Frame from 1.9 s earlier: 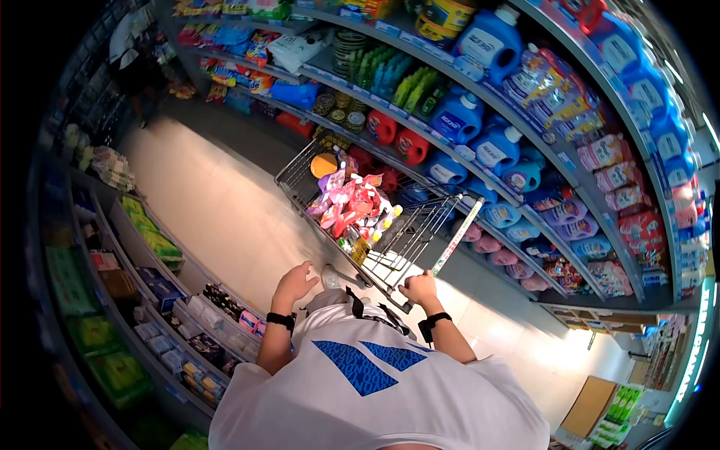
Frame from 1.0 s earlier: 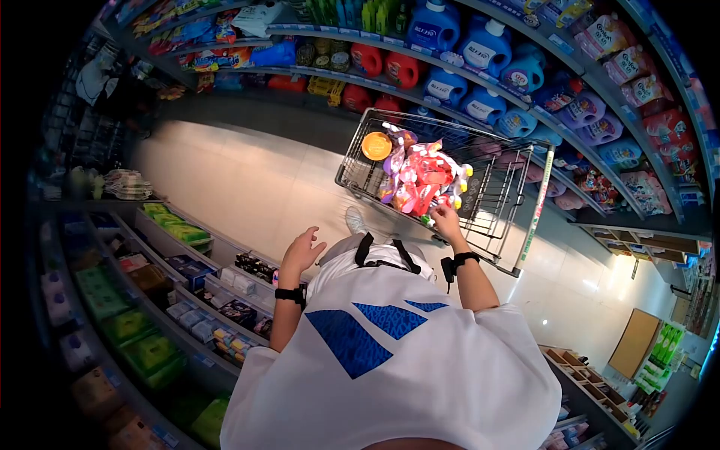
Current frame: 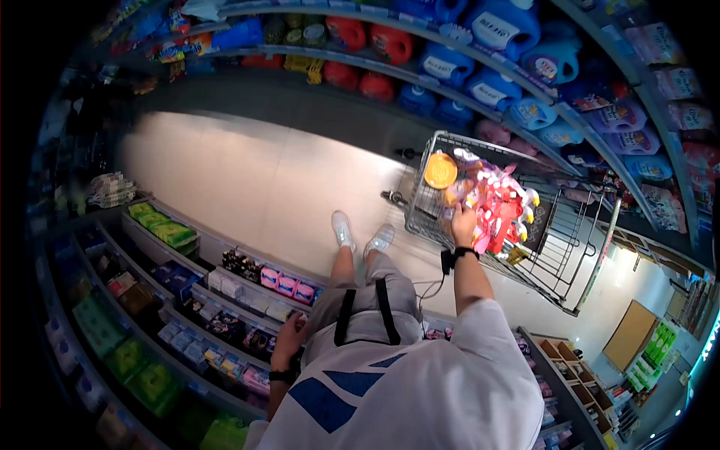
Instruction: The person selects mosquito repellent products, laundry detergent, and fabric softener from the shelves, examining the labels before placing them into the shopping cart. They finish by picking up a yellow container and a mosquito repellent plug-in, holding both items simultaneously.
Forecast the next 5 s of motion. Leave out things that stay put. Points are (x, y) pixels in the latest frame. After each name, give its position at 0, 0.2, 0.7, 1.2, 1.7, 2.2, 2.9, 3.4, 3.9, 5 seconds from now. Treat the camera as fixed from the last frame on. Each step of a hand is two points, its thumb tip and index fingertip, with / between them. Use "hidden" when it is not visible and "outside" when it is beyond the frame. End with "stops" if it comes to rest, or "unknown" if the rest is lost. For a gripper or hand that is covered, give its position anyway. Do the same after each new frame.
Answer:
purple Comfort softener pouch: (454, 208) (444, 217) (96, 251) hidden hidden hidden outside outside stops
purple Comfort softener pouch: hidden hidden hidden hidden hidden hidden hidden hidden (575, 175) (528, 217)
left hand: (309, 323)/(302, 311) (304, 299)/(299, 284) (299, 180)/(322, 181) (246, 37)/(279, 25) (368, 8)/outside outside outside outside outside (541, 1)/outside
right hand: (458, 201)/(459, 205) (458, 211)/(457, 219) (376, 178)/(376, 196) (395, 38)/(376, 37) (491, 40)/(475, 19) unknown

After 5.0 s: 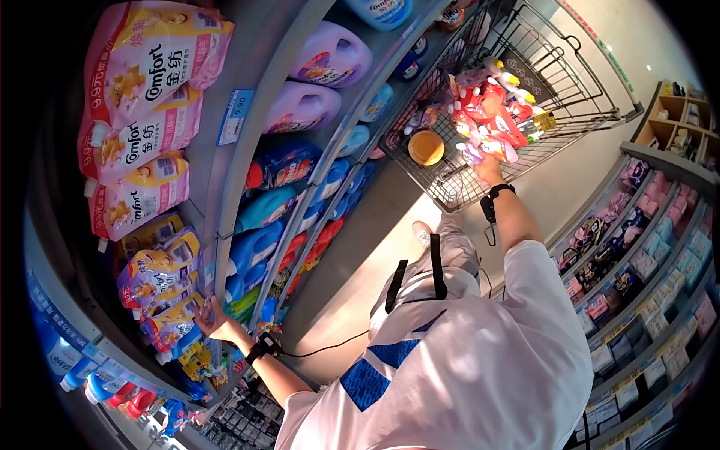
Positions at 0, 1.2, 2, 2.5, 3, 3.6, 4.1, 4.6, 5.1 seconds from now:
purple Comfort softener pouch: (477, 152) (260, 306) (163, 312) (157, 310) stops
purple Comfort softener pouch: (423, 117) (423, 117) (423, 117) (423, 117) (423, 117) (423, 117) (426, 114) (311, 288) (232, 361)
left hand: (211, 295)/(198, 299) (236, 334)/(201, 322) (185, 315)/(161, 316) (216, 319)/(207, 321) (344, 275)/(341, 265) (373, 298)/(367, 290) (375, 312)/(370, 306) (334, 311)/(300, 288) (251, 362)/(237, 358)
right hand: (474, 161)/(476, 156) (249, 326)/(240, 326) (140, 343)/(135, 345) (195, 303)/(182, 302) (416, 197)/(416, 186) (419, 124)/(422, 126) (421, 119)/(419, 128) (312, 286)/(314, 282) (245, 404)/(228, 400)

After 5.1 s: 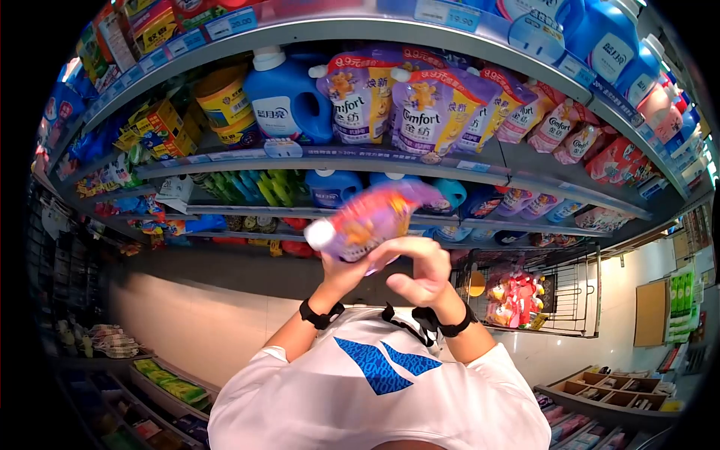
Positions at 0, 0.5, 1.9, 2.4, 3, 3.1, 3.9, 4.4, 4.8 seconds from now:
purple Comfort softener pouch: (371, 219) (371, 152) (369, 126) (357, 123) (350, 98) (351, 99) (362, 114) (356, 101) (365, 113)
left hand: (379, 246)/(362, 224) (360, 190)/(351, 162) (347, 130)/(350, 108) (353, 130)/(337, 101) (361, 95)/(334, 82) (360, 95)/(334, 82) (332, 120)/(337, 118) (334, 111)/(332, 117) (332, 125)/(328, 123)
right hand: (388, 267)/(397, 237) (365, 206)/(396, 154) (373, 136)/(383, 121) (364, 144)/(379, 119) (386, 127)/(399, 109) (384, 125)/(396, 114) (397, 119)/(415, 102) (392, 80)/(400, 88) (404, 116)/(410, 110)

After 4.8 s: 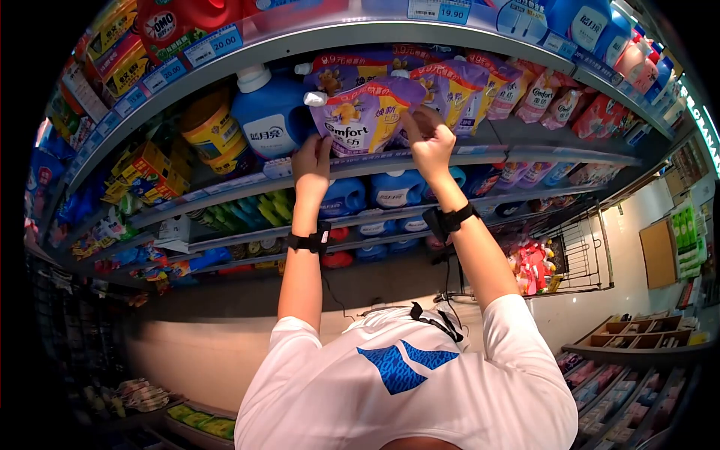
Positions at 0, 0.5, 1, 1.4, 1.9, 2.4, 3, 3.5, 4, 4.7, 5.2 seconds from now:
purple Comfort softener pouch: (450, 94) (450, 94) (450, 94) (450, 94) (450, 94) (450, 94) (450, 94) (437, 105) stops
left hand: (330, 135)/(325, 133) (343, 145)/(335, 121) (344, 142)/(334, 127) (344, 129)/(336, 119) (341, 127)/(334, 117) (341, 108)/(335, 108) (322, 75)/(298, 73) (335, 116)/(327, 106) (340, 110)/(327, 102) (404, 295)/(402, 288) (431, 289)/(422, 284)
right hand: (404, 114)/(408, 107) (412, 128)/(399, 120) (384, 110)/(368, 112) (377, 120)/(375, 121) (396, 105)/(381, 107) (375, 89)/(384, 84) (394, 88)/(391, 91) (470, 99)/(472, 97) (477, 104)/(473, 103) (506, 280)/(508, 277) (507, 268)/(513, 268)

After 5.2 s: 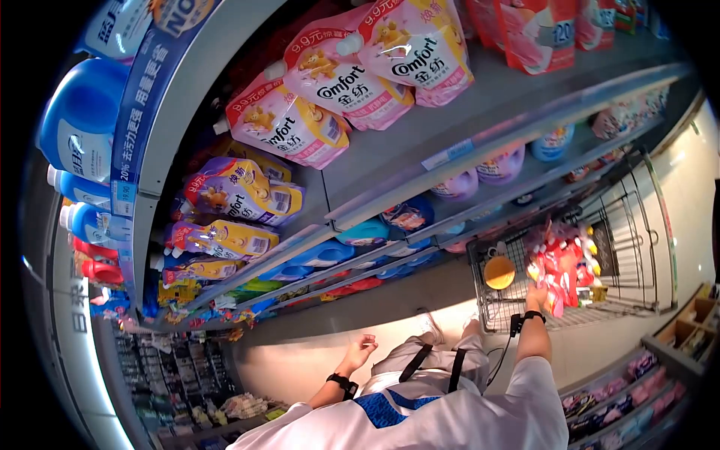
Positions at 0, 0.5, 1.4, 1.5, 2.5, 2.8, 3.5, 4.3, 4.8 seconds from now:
pink Comfort softener pouch: (548, 299) (533, 274) (418, 317) (423, 303) (301, 166) (294, 151) (286, 146) (287, 156) (287, 156)
pink Comfort softener pouch: hidden hidden hidden hidden (535, 306) (535, 306) (535, 306) (563, 296) (555, 292)
left hand: (376, 342)/(374, 335) (401, 342)/(397, 333) (406, 342)/(441, 299) (409, 340)/(446, 302) (296, 188)/(271, 175) (292, 182)/(266, 165) (287, 189)/(242, 181) (483, 337)/(488, 319) (484, 356)/(482, 341)
right hand: (529, 279)/(539, 277) (532, 276)/(533, 277) (393, 348)/(417, 349) (395, 286)/(410, 297) (186, 126)/(186, 116) (283, 147)/(297, 135) (585, 338)/(587, 329) (560, 305)/(568, 297) (548, 300)/(549, 301)

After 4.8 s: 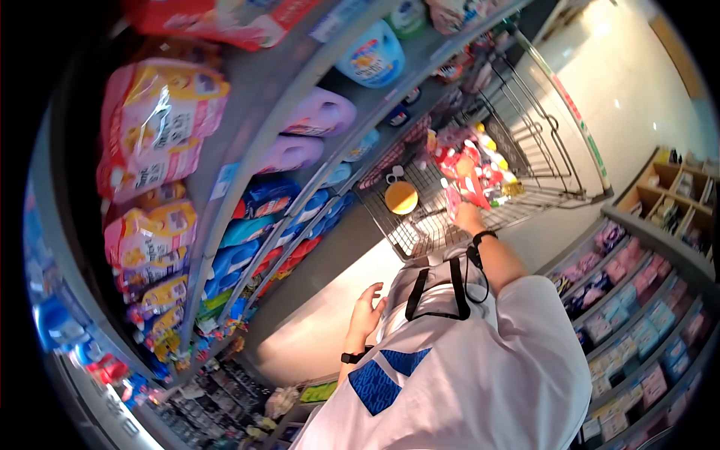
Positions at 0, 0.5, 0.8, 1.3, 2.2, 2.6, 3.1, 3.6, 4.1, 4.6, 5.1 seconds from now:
pink Comfort softener pouch: (459, 202) (362, 268) (284, 317) (252, 324) (128, 234) (137, 229) (147, 201) (159, 202) (145, 195) (139, 241) (129, 253)
pink Comfort softener pouch: hidden hidden hidden hidden hidden hidden (433, 147) (429, 159) (416, 166) (391, 269) (227, 325)
left hand: (387, 296)/(381, 282) (365, 272)/(329, 249) (278, 295)/(310, 249) (279, 322)/(285, 276) (152, 235)/(133, 218) (153, 220)/(132, 216) (167, 203)/(133, 237) (163, 205)/(132, 239) (164, 203)/(131, 240) (187, 230)/(151, 254) (268, 279)/(188, 268)
right hand: (455, 211)/(458, 211) (383, 265)/(390, 260) (263, 322)/(276, 316) (233, 234)/(230, 252) (155, 220)/(135, 186) (188, 188)/(175, 156) (451, 184)/(455, 175) (426, 158)/(427, 165) (421, 171)/(424, 178) (444, 274)/(427, 232) (277, 393)/(214, 305)

